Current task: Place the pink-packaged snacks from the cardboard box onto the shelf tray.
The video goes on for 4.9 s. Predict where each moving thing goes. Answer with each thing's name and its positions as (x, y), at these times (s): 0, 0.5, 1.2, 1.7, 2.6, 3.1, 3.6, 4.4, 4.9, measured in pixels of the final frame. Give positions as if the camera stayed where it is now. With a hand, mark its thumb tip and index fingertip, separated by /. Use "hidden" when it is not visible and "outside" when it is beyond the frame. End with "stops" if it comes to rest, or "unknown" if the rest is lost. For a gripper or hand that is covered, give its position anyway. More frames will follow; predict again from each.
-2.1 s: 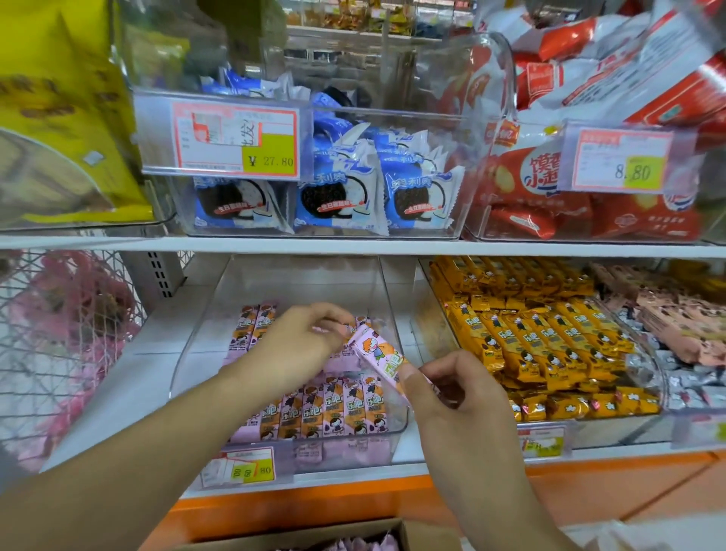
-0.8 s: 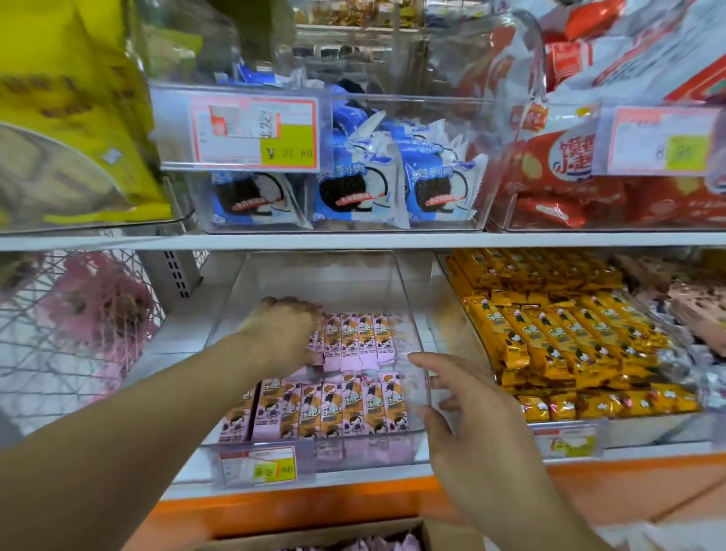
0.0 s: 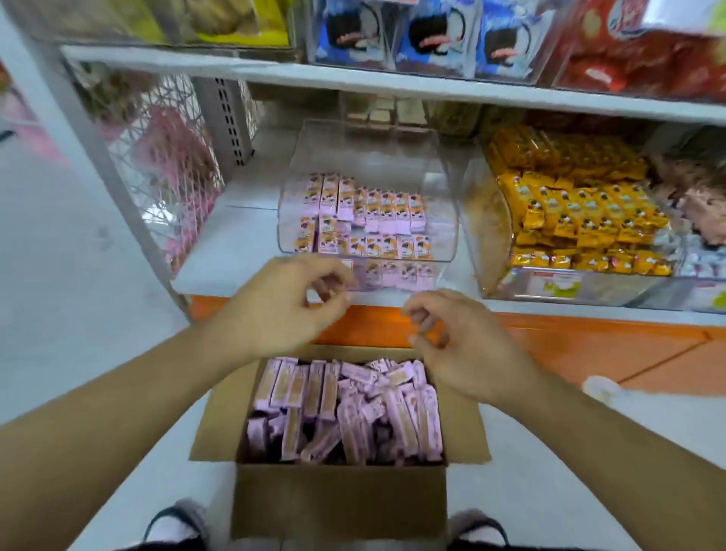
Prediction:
pink snack bar: hidden hidden (307, 368) (326, 332) (278, 300) (289, 299) (237, 273) (215, 238) (223, 241)
pink snack bar: hidden hidden hidden hidden (320, 304) (327, 296) (318, 330) (380, 224) (361, 209)
pink snack bar: hidden hidden (382, 371) (401, 259) (400, 243) (351, 259) (345, 293) (301, 263) (305, 268)
left hand: (349, 297)/(353, 292) (317, 413)/(309, 368) (308, 358)/(310, 350) (344, 337)/(356, 311) (317, 289)/(315, 280) (314, 285)/(330, 276) (291, 274)/(293, 265) (272, 242)/(262, 235) unknown
right hand: (412, 338)/(402, 316) (381, 436)/(384, 376) (364, 396)/(371, 335) (383, 276)/(400, 210) (404, 262)/(436, 234) (338, 301)/(347, 236) (349, 337)/(332, 277) (392, 220)/(408, 204) (364, 191)/(369, 184)

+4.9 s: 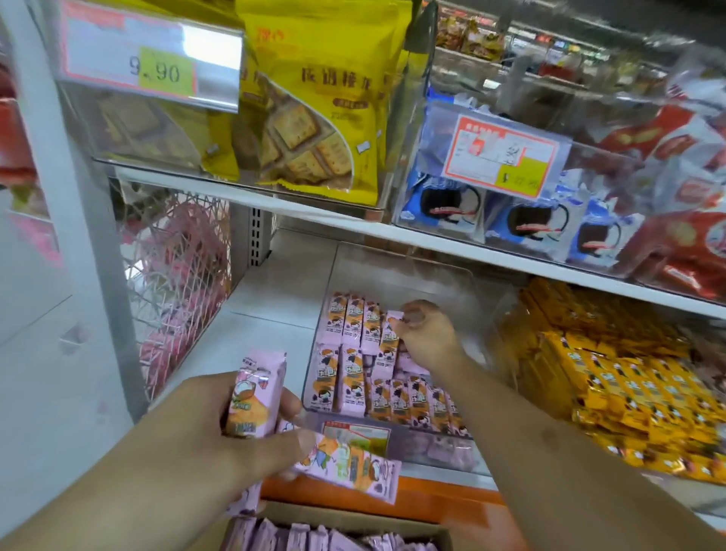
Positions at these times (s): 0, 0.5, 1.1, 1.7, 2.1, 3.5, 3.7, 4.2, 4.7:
pink snack bar: (253, 428) (257, 428) (261, 417) (280, 417) (288, 424) (441, 353) (429, 341) (422, 345) (403, 329)
pink snack bar: (388, 344) (387, 327) stops
pink snack bar: (351, 470) (351, 472) (362, 441) (412, 329) (402, 326) (428, 341) stops
right hand: (393, 324)/(398, 316) (377, 350)/(386, 308) (402, 499)/(382, 434) (410, 345)/(422, 313) (382, 348)/(404, 321) (508, 417)/(506, 349) (502, 430)/(504, 367) (514, 410)/(513, 352) (508, 416)/(506, 357)

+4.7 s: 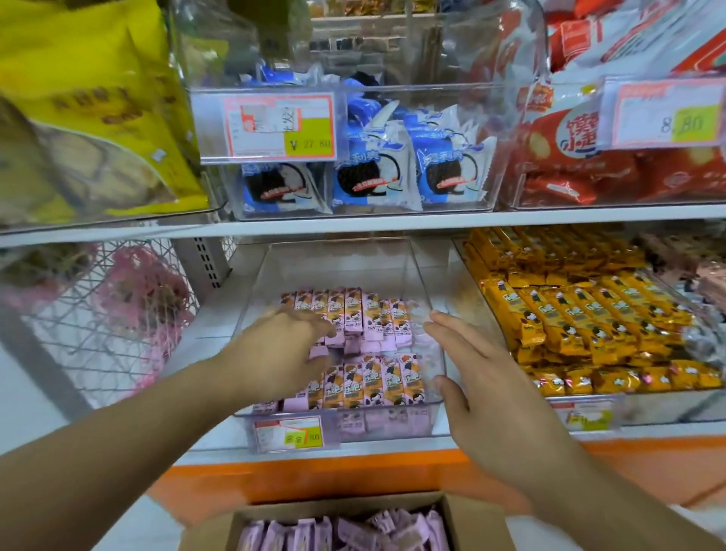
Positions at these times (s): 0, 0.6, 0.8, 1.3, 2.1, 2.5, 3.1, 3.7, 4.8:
pink snack bar: hidden hidden hidden hidden outside outside (113, 508) (100, 491) (93, 451)
pink snack bar: hidden hidden hidden hidden hidden outside outside (129, 545) (117, 441)
pink snack bar: hidden hidden hidden hidden outside outside (183, 528) (202, 525) (150, 536)
pink snack bar: hidden hidden hidden hidden (344, 546) (268, 499) (204, 465) (242, 473) (248, 400)
pink snack bar: hidden hidden hidden hidden hidden outside outside outside (341, 368)
left hand: (333, 355)/(337, 327) (278, 389)/(296, 373) (256, 537)/(279, 512) outside/(334, 540) outside/(287, 546) outside (194, 483)/(206, 432) (177, 488)/(183, 430) (171, 453)/(148, 385)
right hand: (436, 375)/(423, 317) (433, 393)/(425, 347) (393, 535)/(368, 496) outside/(353, 533) outside/(369, 550) outside/(317, 522) outside/(182, 460) outside/(247, 474) (311, 359)/(321, 304)

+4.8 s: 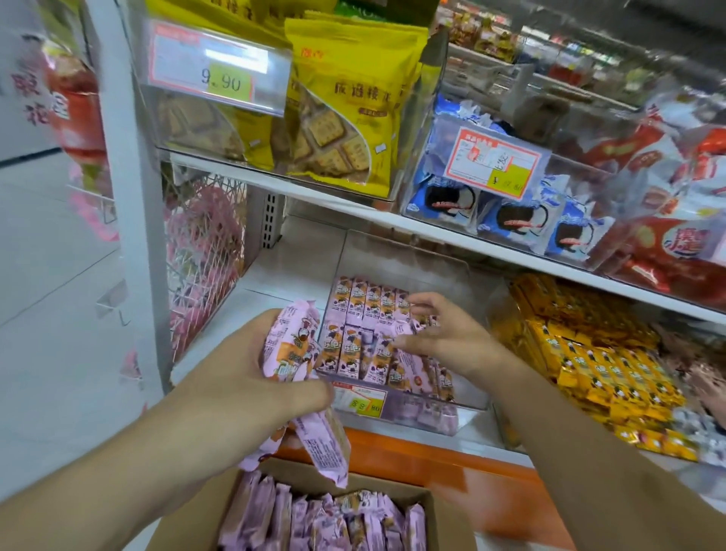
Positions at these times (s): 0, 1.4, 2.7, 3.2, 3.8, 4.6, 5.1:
pink snack bar: (279, 364) (290, 377) (283, 382) (273, 378) (256, 372) (311, 373) (297, 380)
pink snack bar: (297, 361) (311, 371) (304, 376) (292, 386) (285, 409) (328, 419) (315, 420)
pink snack bar: (321, 441) (330, 451) (319, 460) (320, 452) (363, 355) (442, 319) (405, 362)
pink snack bar: (412, 358) (454, 345) (403, 362) (389, 358) stops
left hand: (332, 384)/(333, 326) (346, 400)/(344, 349) (336, 400)/(333, 344) (343, 411)/(331, 355) (326, 333)/(326, 343) (372, 381)/(357, 359) (344, 383)/(351, 356)
right hand: (392, 342)/(403, 299) (455, 319)/(443, 310) (395, 370)/(406, 336) (396, 348)/(392, 335) (420, 351)/(412, 332) (451, 310)/(463, 285) (409, 359)/(407, 348)

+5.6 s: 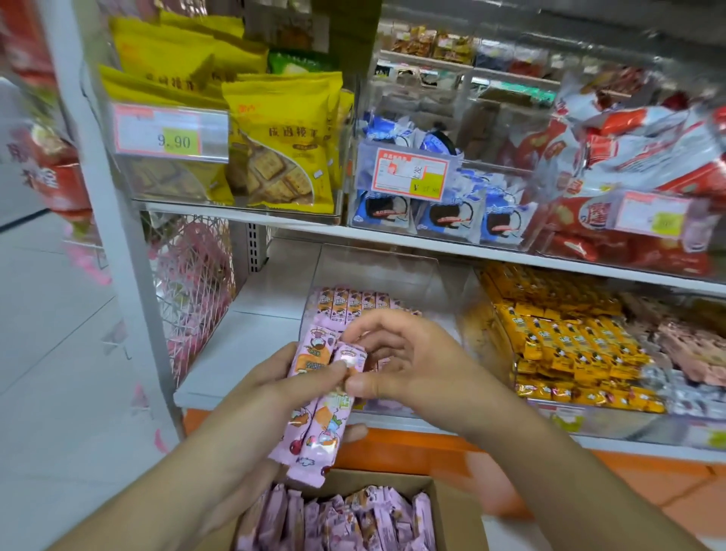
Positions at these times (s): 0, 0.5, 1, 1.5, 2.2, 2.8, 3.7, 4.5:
pink snack bar: (304, 384) (315, 352) (376, 300) (429, 319) (430, 334) (420, 307) (421, 329) (412, 319)
pink snack bar: (329, 414) (390, 367) (414, 341) (436, 362) (430, 366) stops
left hand: (345, 372)/(355, 354) (358, 347)/(355, 340) (411, 325)/(401, 314) (448, 343)/(431, 339) (436, 352)/(419, 328) (426, 289)/(411, 275) (416, 326)/(425, 308) (418, 335)/(421, 314)
right hand: (347, 386)/(343, 341) (408, 374)/(420, 360) (456, 346)/(457, 313) (460, 357)/(456, 322) (467, 315)/(465, 327) (458, 356)/(451, 321) (459, 361)/(447, 334) (464, 370)/(462, 339)

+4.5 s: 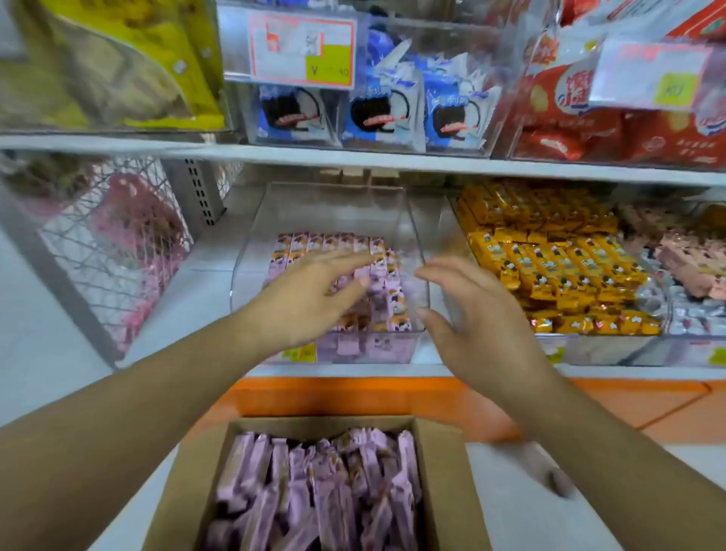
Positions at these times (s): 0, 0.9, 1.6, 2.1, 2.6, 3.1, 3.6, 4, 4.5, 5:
pink snack bar: hidden (328, 535) (318, 464) (283, 409) (306, 374) (322, 359) (313, 405) (353, 267) (359, 299) (360, 309)
pink snack bar: hidden hidden hidden (244, 403) (215, 383) (215, 409) (212, 363) (214, 358) (211, 353) (236, 350)
pink snack bar: hidden hidden (213, 487) (165, 512) (157, 470) (160, 484) (163, 448) (156, 438) (155, 431) (182, 422)
left hand: (367, 278)/(374, 252) (271, 541)/(276, 495) (245, 431)/(274, 411) (268, 419)/(300, 379) (252, 379)/(264, 351) (245, 403)/(273, 374) (243, 364)/(268, 331) (236, 342)/(249, 324) (236, 356)/(254, 313) (244, 342)/(264, 331)
right hand: (423, 311)/(420, 276) (322, 534)/(309, 503) (323, 449)/(322, 422) (299, 388)/(288, 318) (314, 367)/(312, 300) (336, 375)/(346, 348) (305, 418)/(268, 326) (342, 257)/(342, 220) (355, 317)/(344, 269) (375, 309)/(348, 272)

